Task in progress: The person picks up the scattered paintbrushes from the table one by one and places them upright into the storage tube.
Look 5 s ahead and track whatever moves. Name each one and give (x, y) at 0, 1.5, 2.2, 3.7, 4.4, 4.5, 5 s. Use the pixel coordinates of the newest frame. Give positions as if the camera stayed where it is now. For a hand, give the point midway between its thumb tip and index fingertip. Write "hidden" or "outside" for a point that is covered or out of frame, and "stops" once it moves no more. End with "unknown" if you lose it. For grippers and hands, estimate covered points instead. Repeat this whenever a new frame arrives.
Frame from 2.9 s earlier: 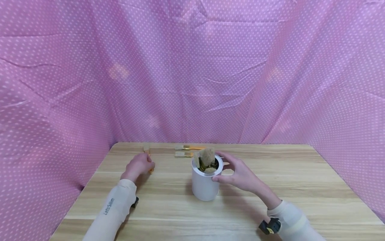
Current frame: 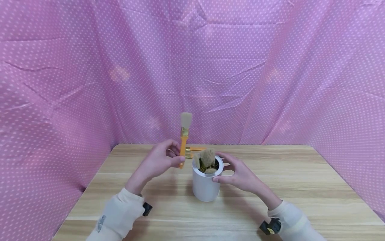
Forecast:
orange-handled paintbrush: (184, 139) (202, 161) (155, 155) stops
left hand: (181, 155) (197, 156) (189, 148) (174, 158) (164, 154) stops
right hand: (211, 165) (212, 165) (210, 163) (207, 150) (195, 157) (194, 158) (193, 160)

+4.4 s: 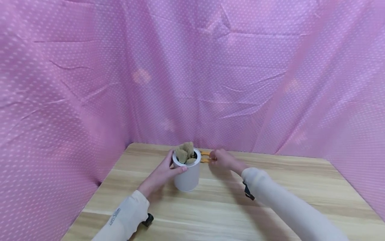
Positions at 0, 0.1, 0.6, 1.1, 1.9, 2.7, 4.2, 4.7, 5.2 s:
orange-handled paintbrush: (203, 161) (203, 161) (203, 163) (207, 156) (205, 131) (198, 141) (191, 148) stops
right hand: (208, 161) (207, 162) (206, 164) (207, 160) (201, 138) (194, 148) (209, 149) (207, 155) (209, 157)

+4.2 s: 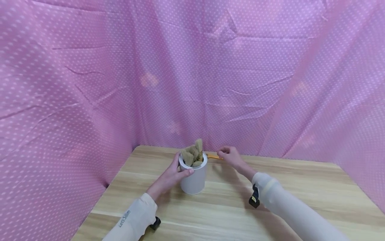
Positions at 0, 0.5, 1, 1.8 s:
orange-handled paintbrush: (210, 156) (210, 157) (212, 159) (215, 143)
right hand: (215, 152) (213, 158) (215, 160) (216, 153)

